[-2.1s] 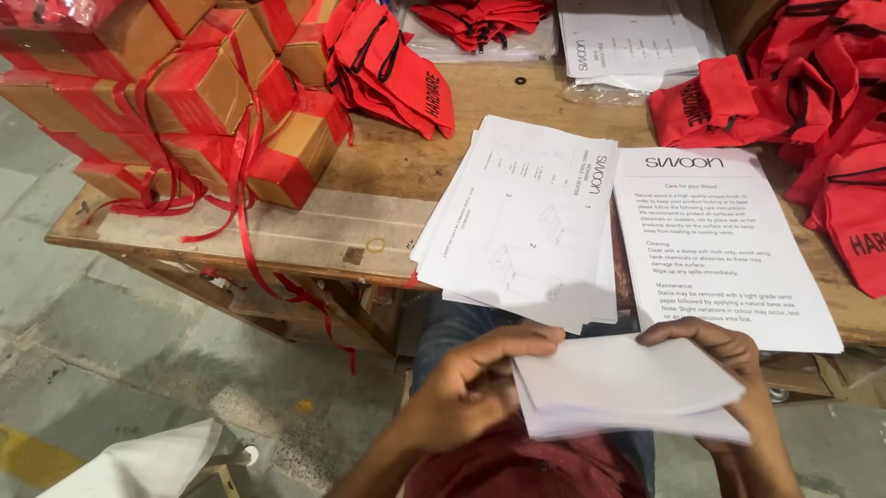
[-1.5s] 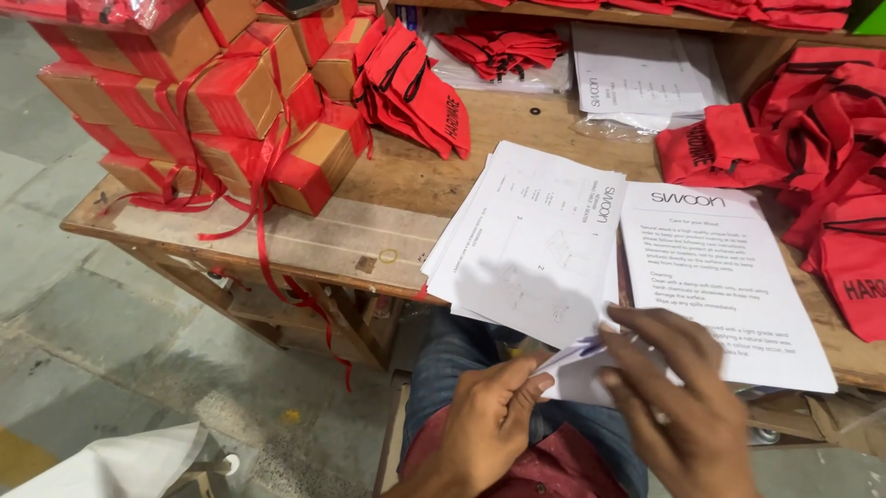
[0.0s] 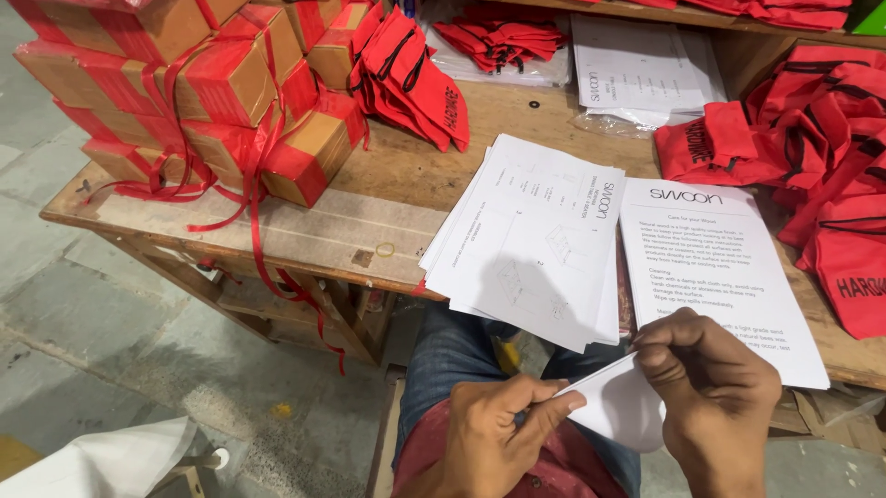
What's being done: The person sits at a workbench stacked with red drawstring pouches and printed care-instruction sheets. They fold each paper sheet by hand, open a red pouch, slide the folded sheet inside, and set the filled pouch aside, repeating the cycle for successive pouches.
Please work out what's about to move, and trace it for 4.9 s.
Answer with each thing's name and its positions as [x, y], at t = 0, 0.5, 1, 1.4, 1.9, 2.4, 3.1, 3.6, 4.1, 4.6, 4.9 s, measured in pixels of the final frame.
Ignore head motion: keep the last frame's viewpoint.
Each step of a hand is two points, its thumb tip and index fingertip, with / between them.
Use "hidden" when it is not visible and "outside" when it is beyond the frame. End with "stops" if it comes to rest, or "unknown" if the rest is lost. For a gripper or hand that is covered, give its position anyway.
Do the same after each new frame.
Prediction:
folded white paper sheet: [616, 398] [603, 419] [611, 385] [605, 295] [690, 298] [656, 274] [672, 267] [639, 218] [626, 236] [608, 312] [604, 312]
red HARDWARE zip pouch: [429, 94] [429, 94] [429, 94] [429, 94] [450, 89] [522, 81] [548, 207] [540, 188] [526, 176] [535, 188] [536, 189]
left hand: [575, 395]/[560, 394] [577, 393]/[555, 403] [578, 411]/[577, 395] [554, 282]/[574, 287] [430, 85]/[426, 83] [514, 19]/[524, 8] [548, 195]/[548, 162] [542, 169]/[544, 166] [604, 209]/[603, 205] [544, 228]/[540, 227] [536, 232]/[536, 222]
right hand: [642, 345]/[646, 345] [630, 384]/[620, 354] [664, 353]/[654, 334] [652, 347]/[631, 285] [731, 343]/[725, 295] [713, 316]/[693, 280] [699, 294]/[672, 258] [663, 267]/[652, 210] [649, 290]/[657, 255] [645, 304]/[650, 293] [641, 301]/[631, 288]

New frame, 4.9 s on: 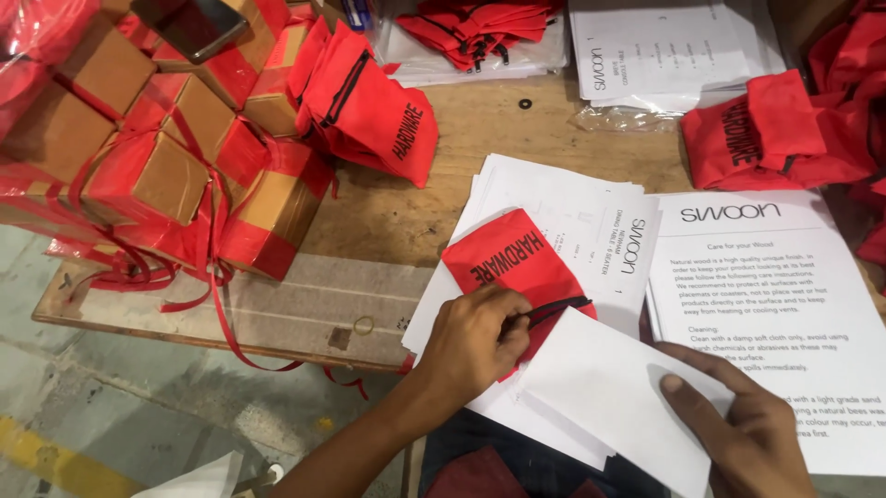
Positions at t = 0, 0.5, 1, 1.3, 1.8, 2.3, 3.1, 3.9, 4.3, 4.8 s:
folded white paper sheet: [626, 398] [606, 366] [580, 392] [580, 390] [562, 392] [566, 377] [579, 366] [598, 383] [598, 374] [603, 362]
red HARDWARE zip pouch: [515, 277] [515, 268] [516, 269] [515, 267] [519, 256] [511, 262] [496, 286] [542, 307] [541, 320] [548, 315]
left hand: [523, 327]/[523, 312] [516, 304]/[520, 291] [551, 325]/[547, 305] [527, 325]/[545, 295] [575, 309]/[562, 303] [524, 333]/[542, 302] [512, 371]/[522, 339] [548, 375]/[561, 352] [560, 382]/[576, 363] [583, 387]/[584, 371]
right hand: [673, 389]/[661, 362] [659, 385]/[669, 355] [626, 413]/[640, 383] [607, 386]/[627, 339] [577, 350]/[569, 328] [570, 305]/[582, 306] [603, 382]/[598, 384] [617, 388]/[615, 376] [607, 382]/[601, 364] [599, 366]/[599, 341]

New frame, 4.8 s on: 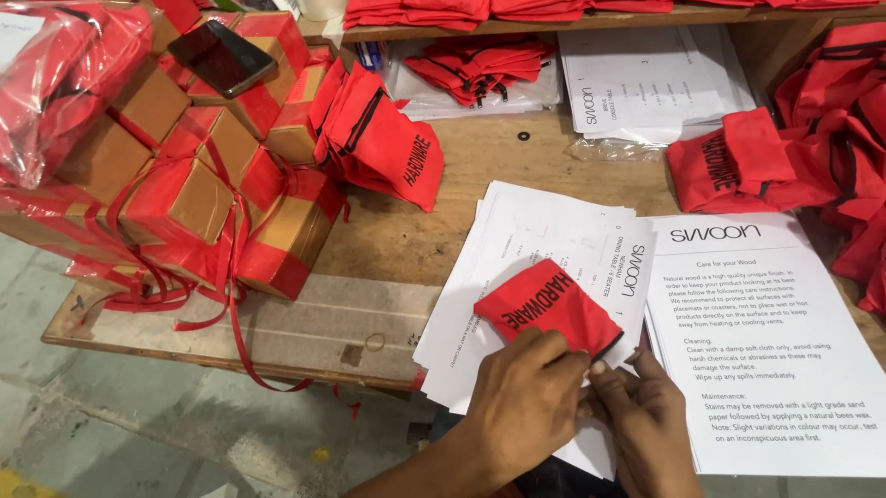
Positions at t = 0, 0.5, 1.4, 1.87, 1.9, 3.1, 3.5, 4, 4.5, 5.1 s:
folded white paper sheet: [598, 367] [555, 329] hidden hidden hidden hidden hidden hidden hidden hidden
red HARDWARE zip pouch: [548, 315] [535, 281] [529, 303] [520, 289] [522, 287] [525, 292] [513, 267] [503, 191] outside outside
left hand: [580, 382]/[582, 368] [543, 281]/[552, 259] [533, 361]/[566, 293] [498, 336]/[505, 324] [488, 331]/[498, 319] [492, 366]/[486, 343] [516, 322]/[469, 246] [495, 213]/[492, 190] [528, 237]/[522, 218] [535, 237]/[529, 219]
right hand: [595, 370]/[594, 348] [558, 357]/[558, 338] [594, 359]/[594, 342] [584, 339]/[573, 316] [586, 335]/[573, 309] [616, 335]/[609, 306] [584, 295]/[547, 242] [537, 251]/[534, 211] outside outside

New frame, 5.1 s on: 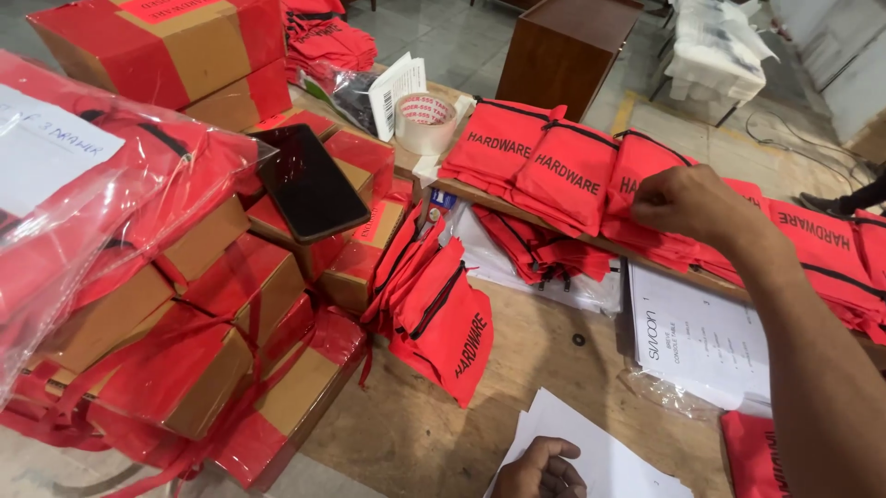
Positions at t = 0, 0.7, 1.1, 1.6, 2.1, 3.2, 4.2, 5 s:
white assembly diagram sheet: [609, 457] [609, 457] [609, 457] [609, 457] outside outside outside outside
left hand: [579, 488]/[571, 455] [558, 486]/[567, 474] outside outside outside outside outside outside
right hand: [637, 207]/[639, 199] [671, 125]/[681, 105] outside outside outside outside outside outside

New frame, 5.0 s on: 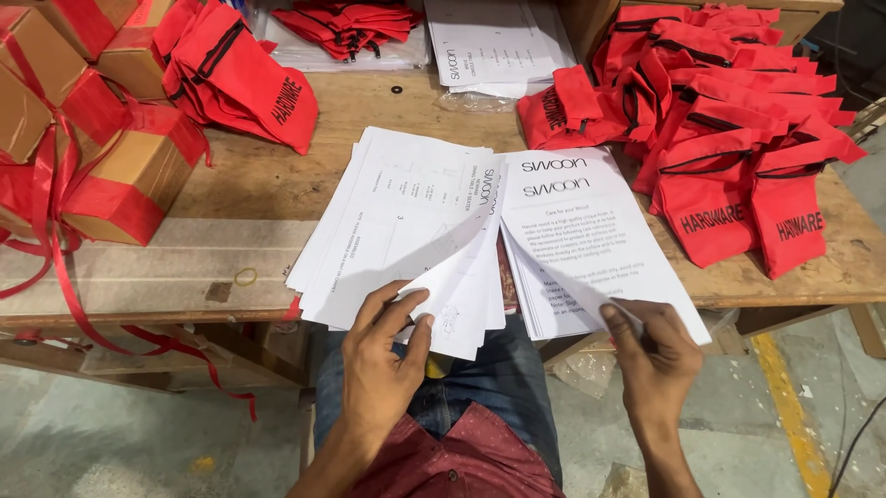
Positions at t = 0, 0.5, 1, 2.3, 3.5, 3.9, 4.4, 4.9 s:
white assembly diagram sheet: [413, 228] [427, 241] [430, 258] [548, 235] [454, 189] [462, 179] [445, 176] [439, 168]
white wood care instruction sheet: [588, 249] [552, 266] [565, 273] [562, 242] [458, 181] [460, 179] [442, 176] [437, 167]
left hand: [428, 320]/[425, 293] [468, 336]/[494, 300] [489, 348]/[499, 330] [481, 197]/[375, 99] [339, 184]/[295, 153] [336, 203]/[312, 185] [321, 183]/[313, 171] [313, 169]/[322, 177]
right hand: [610, 315]/[616, 304] [506, 354]/[492, 329] [637, 353]/[653, 341] [654, 285]/[657, 267] [525, 158]/[532, 128] [522, 162]/[534, 130] [513, 162]/[520, 147] [521, 156]/[512, 161]

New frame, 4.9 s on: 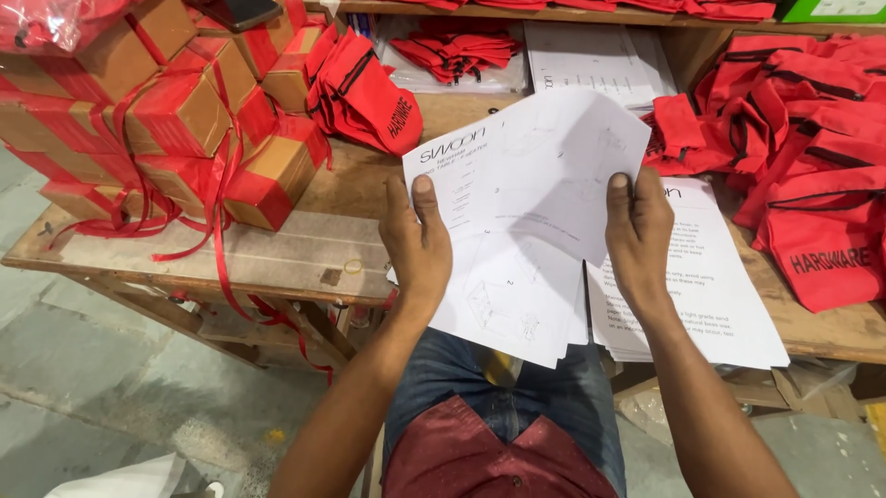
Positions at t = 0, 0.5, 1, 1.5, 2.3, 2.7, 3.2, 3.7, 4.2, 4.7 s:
white assembly diagram sheet: [523, 187] [527, 169] [532, 169] [548, 249] [558, 255] [552, 259] [551, 367] [497, 308] [514, 240] [573, 329]
white wood care instruction sheet: [523, 187] [532, 169] [536, 169] [548, 249] [558, 255] [552, 259] [551, 367] [497, 308] [514, 240] [573, 329]
left hand: [425, 183]/[427, 190] [511, 224]/[527, 188] [512, 225]/[538, 232] [487, 212]/[513, 219] [506, 223]/[504, 236] [502, 222]/[506, 226] [637, 277]/[652, 257] [503, 202]/[525, 184] [453, 214]/[453, 204] [489, 301]/[516, 280]
right hand: [613, 183]/[603, 187] [518, 243]/[526, 181] [511, 254]/[519, 189] [612, 186]/[669, 131] [611, 204]/[603, 202] [643, 214]/[627, 209] [615, 277]/[618, 269] [564, 333]/[562, 322] [635, 275]/[647, 238] [610, 280]/[606, 273]

